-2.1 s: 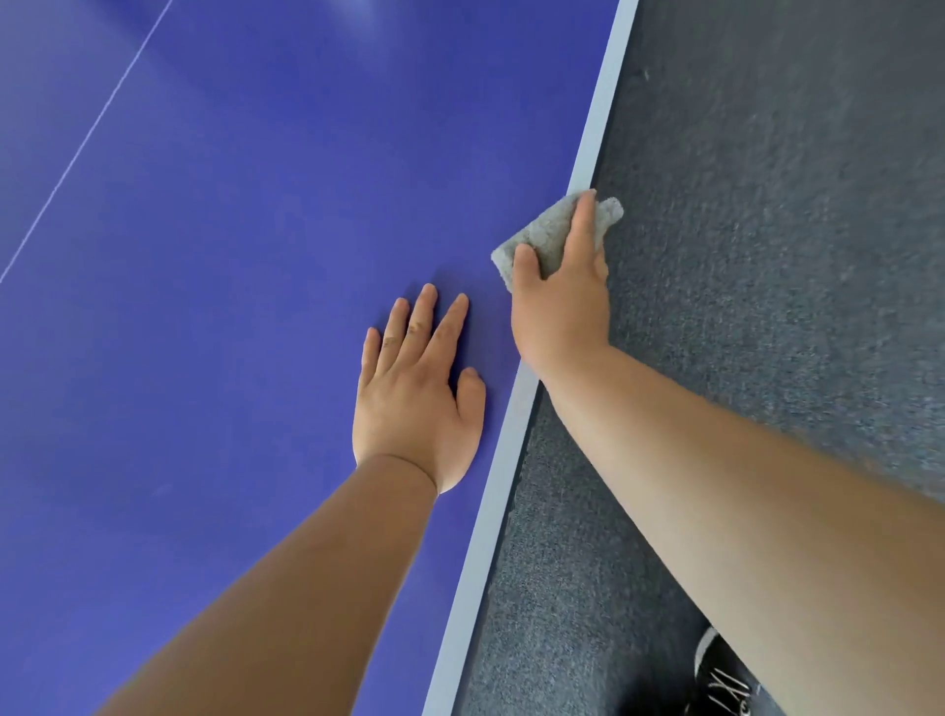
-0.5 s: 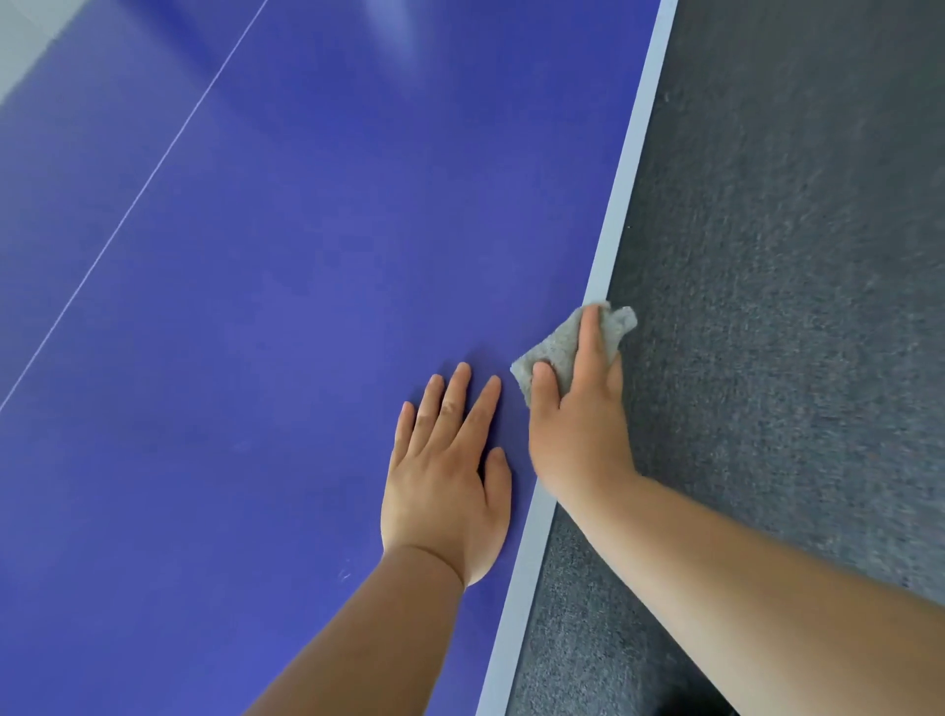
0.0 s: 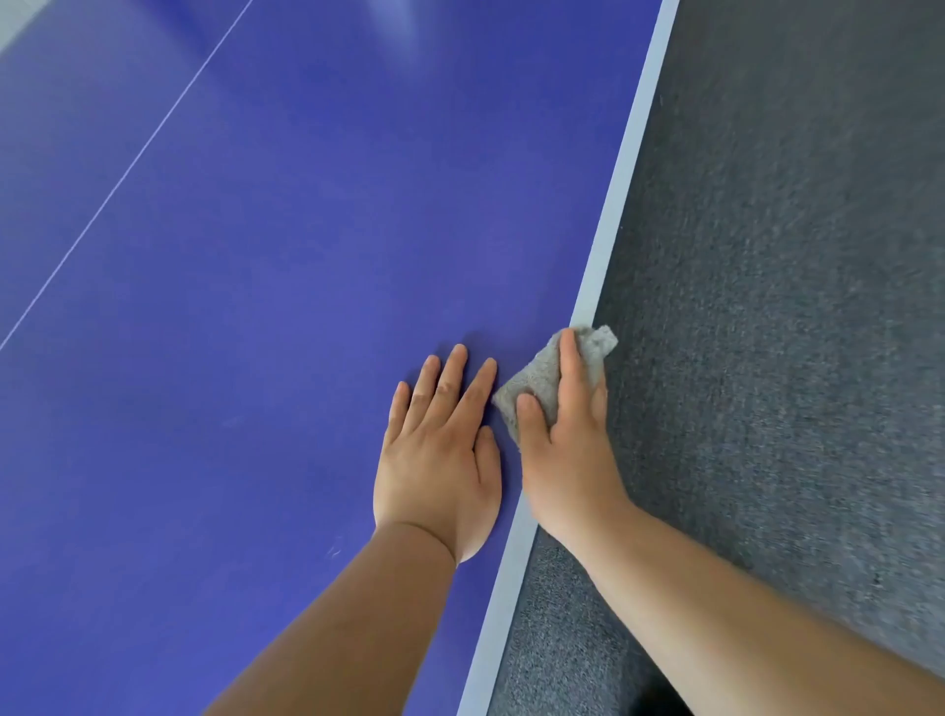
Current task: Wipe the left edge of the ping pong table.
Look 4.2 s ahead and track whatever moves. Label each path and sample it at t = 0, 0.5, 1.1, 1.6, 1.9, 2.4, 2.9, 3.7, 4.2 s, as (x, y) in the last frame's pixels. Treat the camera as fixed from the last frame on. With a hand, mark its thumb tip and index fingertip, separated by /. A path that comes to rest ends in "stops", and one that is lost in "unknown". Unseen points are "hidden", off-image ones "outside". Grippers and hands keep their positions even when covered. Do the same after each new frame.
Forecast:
gray cleaning cloth: (549, 379) (546, 422) (533, 450) (524, 468) (543, 394) (523, 456) (503, 559) (531, 483) (511, 560)
left hand: (478, 424)/(483, 361) (472, 429)/(480, 361) (433, 472)/(426, 410) (436, 584)/(433, 504) (436, 584)/(436, 502) (432, 589)/(432, 503) (431, 585)/(432, 499) (431, 581)/(434, 497) (430, 566)/(434, 495)
right hand: (526, 389)/(565, 325) (521, 429)/(571, 362) (508, 466)/(552, 392) (502, 479)/(546, 413) (522, 407)/(564, 346) (497, 468)/(544, 396) (481, 572)/(523, 495) (511, 503)/(554, 436) (493, 580)/(526, 506)

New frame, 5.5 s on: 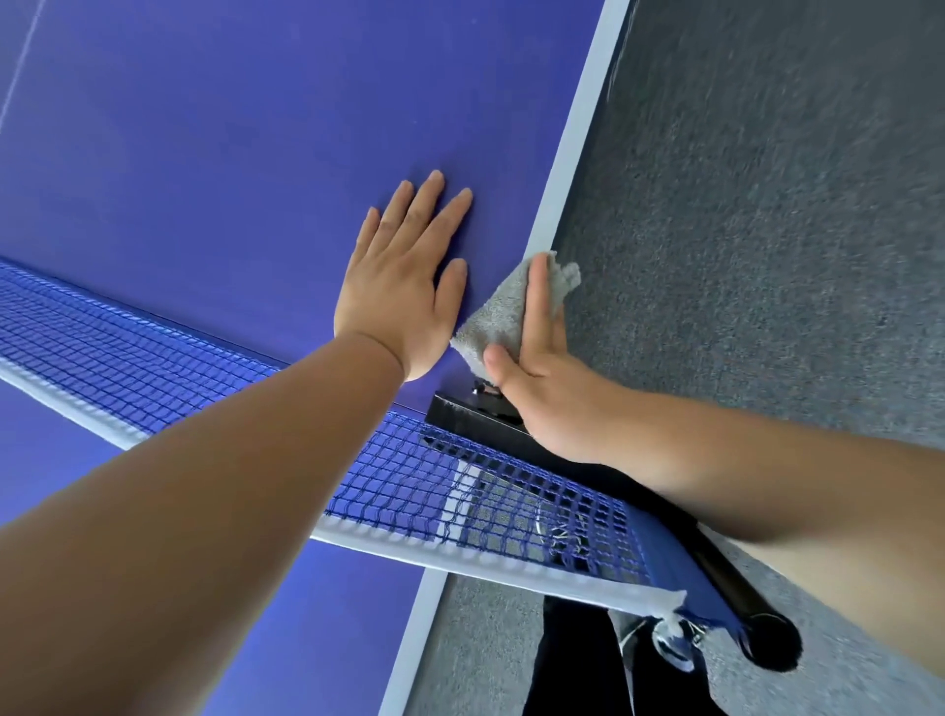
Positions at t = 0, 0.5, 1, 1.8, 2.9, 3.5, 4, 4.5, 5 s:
gray cleaning cloth: (512, 313) (517, 314) (519, 298) (518, 266) (559, 337) outside (464, 702) (447, 532) (439, 553)
left hand: (451, 256)/(456, 191) (450, 256)/(456, 190) (449, 256)/(456, 191) (447, 259)/(456, 194) (308, 336)/(320, 360) outside/(318, 693) (372, 667)/(371, 581) (371, 595)/(366, 513) (370, 595)/(366, 511)
right hand: (489, 341)/(536, 258) (495, 329)/(546, 255) (492, 322)/(560, 226) (499, 268)/(546, 191) (525, 330)/(639, 226) outside outside/(488, 641) (434, 554)/(487, 486) (423, 576)/(479, 518)

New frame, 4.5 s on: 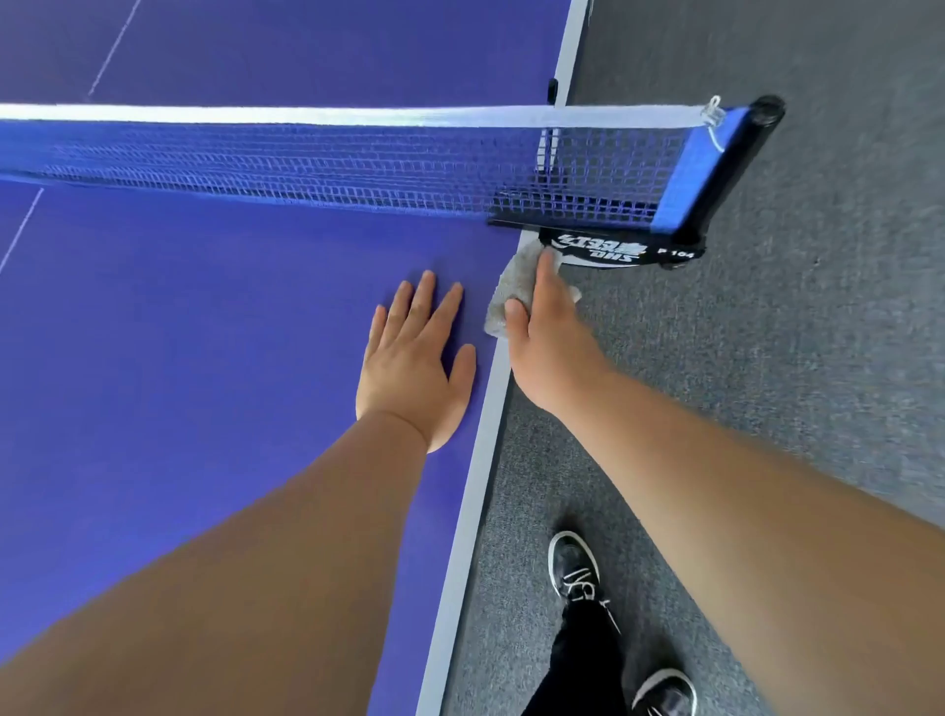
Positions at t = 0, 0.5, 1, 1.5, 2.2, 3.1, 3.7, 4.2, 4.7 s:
gray cleaning cloth: (518, 288) (509, 326) (506, 345) (503, 361) (508, 288) (506, 328) (509, 274) (504, 285) (507, 281)
left hand: (462, 344)/(450, 285) (461, 343)/(449, 286) (460, 343)/(451, 285) (456, 343)/(450, 286) (449, 340)/(451, 285) (442, 337)/(449, 286) (441, 341)/(448, 286) (442, 348)/(449, 287) (441, 354)/(450, 288)
right hand: (512, 299)/(547, 245) (500, 334)/(537, 299) (492, 355)/(538, 314) (485, 377)/(532, 318) (493, 295)/(525, 238) (490, 341)/(552, 285) (491, 289)/(541, 232) (495, 308)/(531, 251) (493, 305)/(533, 250)

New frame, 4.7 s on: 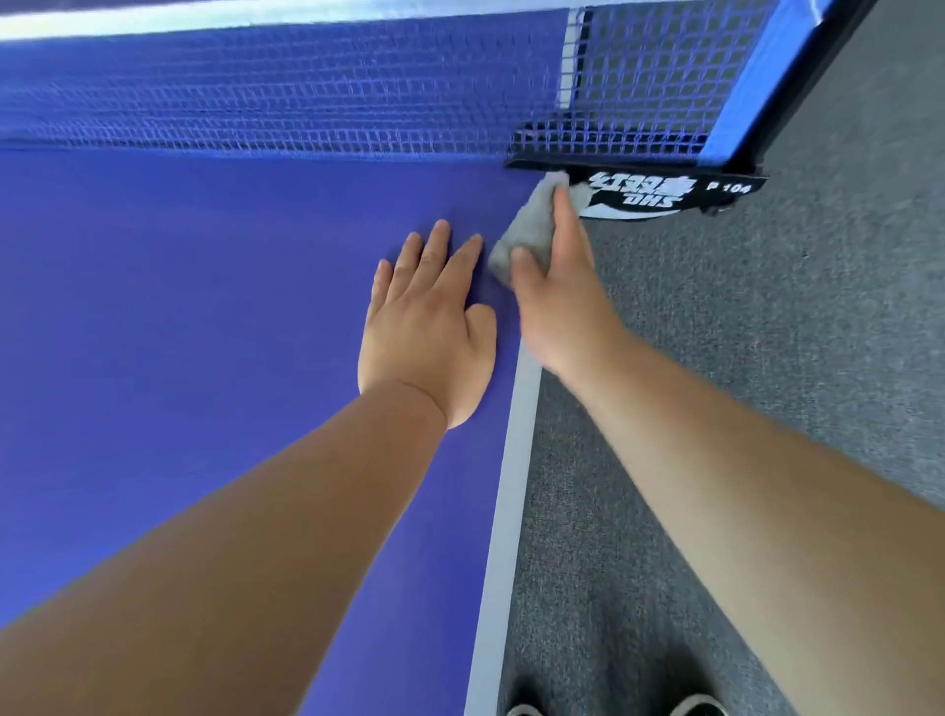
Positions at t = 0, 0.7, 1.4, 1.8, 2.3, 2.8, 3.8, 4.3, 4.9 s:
gray cleaning cloth: (534, 226) (525, 276) (517, 315) (512, 352) (482, 620) (487, 598) (487, 615) (490, 581) (487, 618)
left hand: (465, 303)/(468, 234) (434, 451)/(437, 367) (433, 457)/(435, 368) (432, 461)/(433, 368) (410, 597)/(418, 491) (413, 595)/(419, 497) (408, 603)/(413, 497) (406, 595)/(411, 499) (410, 590)/(412, 495)
right hand: (520, 252)/(563, 189) (509, 295)/(555, 225) (499, 340)/(537, 267) (486, 372)/(525, 306) (455, 653)/(487, 551) (463, 641)/(485, 546) (464, 652)/(492, 555) (469, 615)/(519, 518) (466, 650)/(497, 557)

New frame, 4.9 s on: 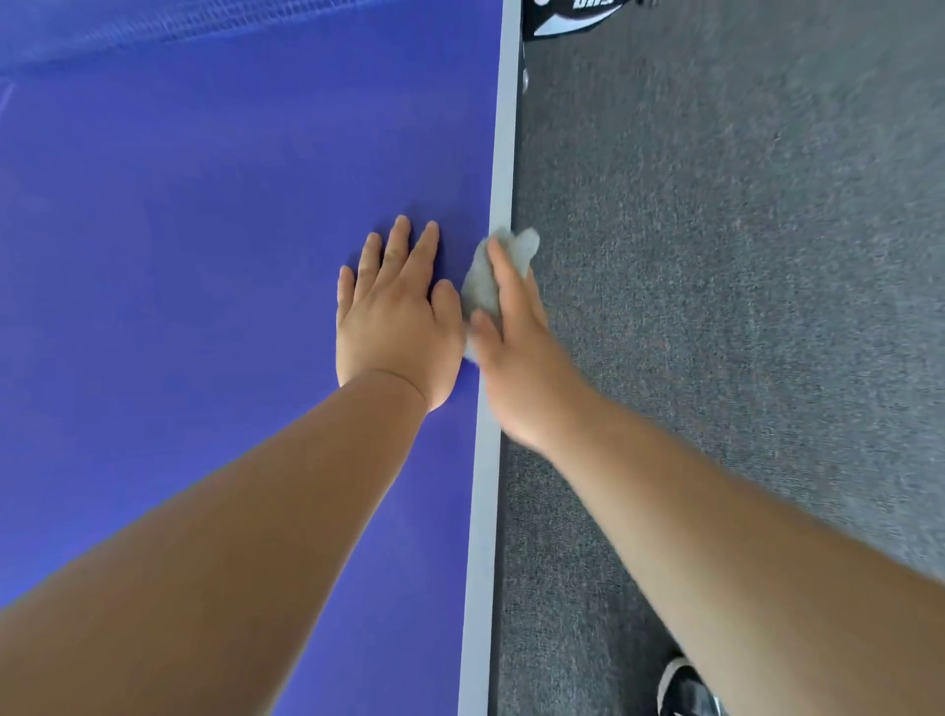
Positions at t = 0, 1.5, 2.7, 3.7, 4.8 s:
gray cleaning cloth: (490, 286) (468, 454) (471, 431) (460, 688) outside
left hand: (429, 282)/(422, 222) (398, 544)/(400, 447) (394, 546)/(391, 450) outside/(382, 631) outside/(381, 649)
right hand: (477, 311)/(492, 238) (457, 479)/(477, 398) (461, 454)/(479, 380) (445, 711)/(471, 622) outside

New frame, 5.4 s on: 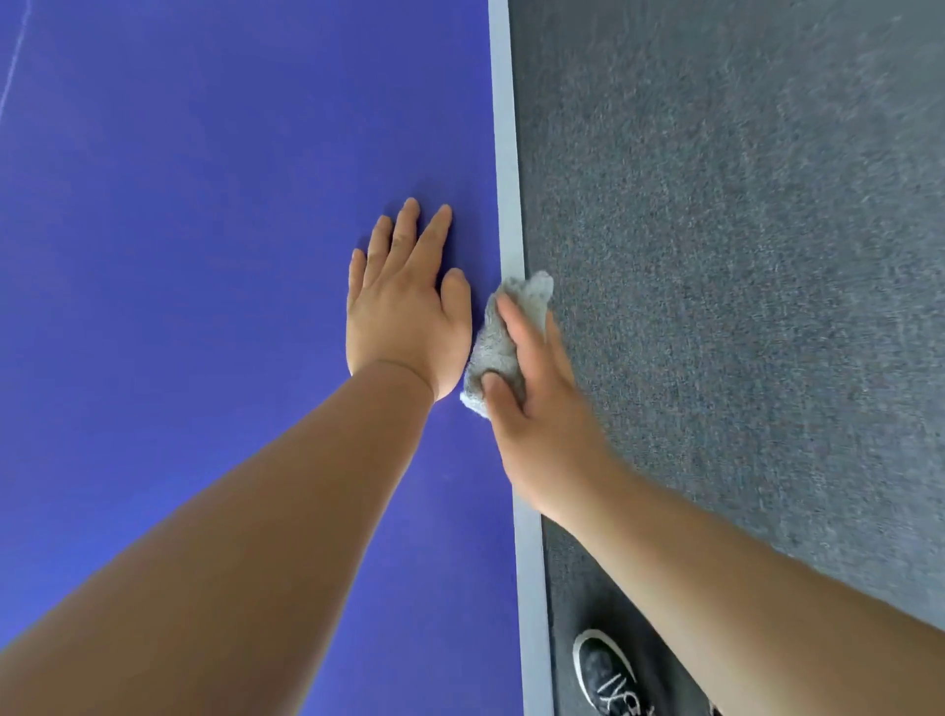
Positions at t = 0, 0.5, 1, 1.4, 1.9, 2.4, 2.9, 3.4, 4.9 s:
gray cleaning cloth: (501, 344) (503, 284) (500, 240) (503, 339) (505, 496) (517, 546) (517, 552) (519, 579) (510, 571)
left hand: (440, 272)/(434, 210) (440, 271)/(437, 208) (442, 272)/(438, 211) (433, 331)/(435, 264) (454, 566)/(444, 473) (455, 566)/(448, 475) (449, 563)/(445, 476) (445, 566)/(441, 477) outside/(436, 641)
right hand: (490, 375)/(497, 292) (494, 315)/(497, 233) (491, 268)/(498, 193) (491, 365)/(500, 287) (493, 527)/(499, 435) (496, 589)/(497, 502) (501, 599)/(495, 508) (499, 617)/(494, 527) (494, 598)/(496, 520)

